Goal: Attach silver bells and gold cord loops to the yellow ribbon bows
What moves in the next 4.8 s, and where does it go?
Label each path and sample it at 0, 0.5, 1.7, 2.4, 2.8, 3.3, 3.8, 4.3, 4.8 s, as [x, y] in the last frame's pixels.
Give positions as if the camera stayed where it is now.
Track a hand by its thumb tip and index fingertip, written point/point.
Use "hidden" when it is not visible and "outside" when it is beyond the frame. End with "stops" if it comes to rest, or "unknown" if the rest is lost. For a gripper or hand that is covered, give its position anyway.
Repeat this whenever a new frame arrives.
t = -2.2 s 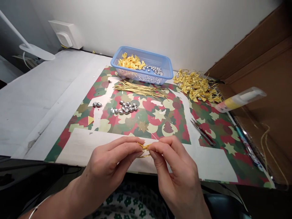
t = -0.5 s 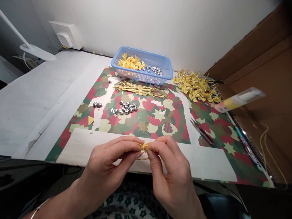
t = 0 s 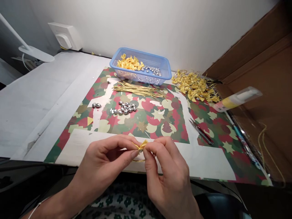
yellow ribbon bow with silver bell and gold cord loop: [141, 147] [142, 144] [143, 141] [143, 141] [145, 141] [145, 143] [145, 144] stops
thin sewing needle with thread: hidden hidden hidden [145, 153] [146, 152] [150, 149] hidden hidden hidden
left hand: [135, 150]/[141, 152] [136, 147]/[140, 147] [137, 144]/[139, 147] [140, 142]/[141, 144] [141, 142]/[141, 144] [142, 145]/[143, 149] [142, 144]/[142, 149] [142, 144]/[143, 148] [142, 146]/[142, 151]
right hand: [151, 150]/[144, 153] [160, 148]/[147, 141] [129, 187]/[135, 150] [158, 153]/[147, 148] [157, 154]/[150, 148] [159, 150]/[148, 148] [160, 149]/[147, 148] [158, 150]/[147, 150] [156, 149]/[146, 149]

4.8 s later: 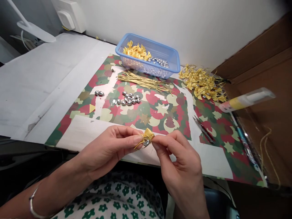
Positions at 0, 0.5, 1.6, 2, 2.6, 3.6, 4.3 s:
left hand: [146, 137]/[146, 142] [146, 138]/[146, 142] [148, 141]/[144, 149] [147, 139]/[144, 148] [148, 139]/[144, 148] [144, 133]/[143, 139] [136, 133]/[138, 141]
right hand: [159, 141]/[149, 141] [158, 142]/[147, 143] [155, 144]/[146, 145] [157, 144]/[145, 142] [156, 143]/[145, 143] [157, 145]/[152, 137] [159, 148]/[153, 138]

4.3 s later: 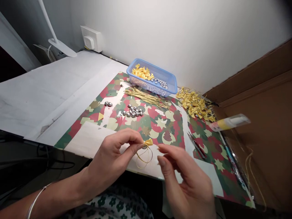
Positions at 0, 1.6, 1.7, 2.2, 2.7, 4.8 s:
yellow ribbon bow with silver bell and gold cord loop: [147, 144] [152, 153] [151, 150] [155, 152] [156, 150] [156, 147]
left hand: [141, 142]/[143, 149] [146, 151]/[148, 157] [144, 150]/[147, 156] [150, 153]/[155, 153] [149, 148]/[154, 155] [148, 149]/[155, 153]
right hand: [160, 157]/[156, 148] [194, 97]/[209, 91] [197, 118]/[196, 121] [159, 151]/[156, 162] [160, 151]/[158, 160] [183, 174]/[183, 177]

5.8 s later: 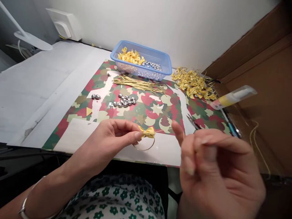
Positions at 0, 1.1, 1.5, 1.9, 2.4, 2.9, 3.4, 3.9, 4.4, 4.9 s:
left hand: [144, 131]/[142, 137] [144, 130]/[144, 134] [146, 131]/[145, 135] [146, 133]/[146, 140] [147, 132]/[145, 142] [147, 132]/[145, 143] [146, 136]/[142, 144] [145, 129]/[145, 137] [145, 132]/[145, 140] [141, 128]/[139, 133]
right hand: [203, 147]/[206, 148] [155, 147]/[147, 142] [154, 143]/[146, 143] [155, 143]/[146, 141] [157, 143]/[147, 139] [156, 141]/[146, 140] [154, 139]/[148, 143] [155, 139]/[149, 134] [168, 122]/[167, 123] [167, 118]/[169, 113]

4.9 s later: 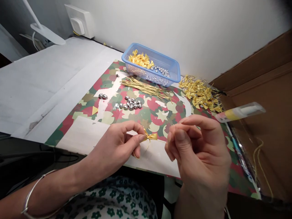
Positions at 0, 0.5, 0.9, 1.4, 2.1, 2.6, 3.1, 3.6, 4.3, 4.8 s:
yellow ribbon bow with silver bell and gold cord loop: [150, 137] [147, 135] [152, 149] [152, 145] [150, 146] [149, 143] [150, 142] [153, 142] [152, 143] [151, 139]
left hand: [147, 134]/[145, 140] [143, 133]/[143, 137] [146, 142]/[145, 151] [147, 141]/[148, 149] [145, 145]/[150, 149] [146, 143]/[143, 150] [145, 142]/[146, 147] [151, 137]/[149, 143] [150, 134]/[156, 129] [143, 139]/[149, 147]
right hand: [177, 129]/[182, 125] [163, 143]/[150, 137] [172, 112]/[161, 106] [155, 145]/[153, 141] [154, 145]/[148, 149] [206, 128]/[227, 109] [159, 138]/[153, 139] [157, 142]/[153, 144] [161, 140]/[154, 139] [184, 140]/[193, 128]

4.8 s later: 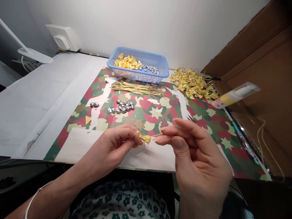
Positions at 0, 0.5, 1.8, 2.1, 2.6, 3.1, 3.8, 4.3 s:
yellow ribbon bow with silver bell and gold cord loop: [144, 139] [149, 143] [142, 140] [139, 140] [142, 140] [140, 136] [140, 140] [144, 143]
left hand: [136, 139]/[142, 147] [147, 139]/[147, 150] [142, 134]/[141, 146] [141, 132]/[138, 145] [142, 139]/[143, 148] [136, 136]/[142, 145] [139, 133]/[135, 143] [142, 136]/[147, 141]
right hand: [172, 134]/[175, 121] [105, 187]/[106, 203] [152, 141]/[144, 144] [151, 141]/[141, 143] [147, 141]/[141, 141] [144, 140]/[138, 143] [162, 126]/[161, 132] [164, 128]/[160, 131]

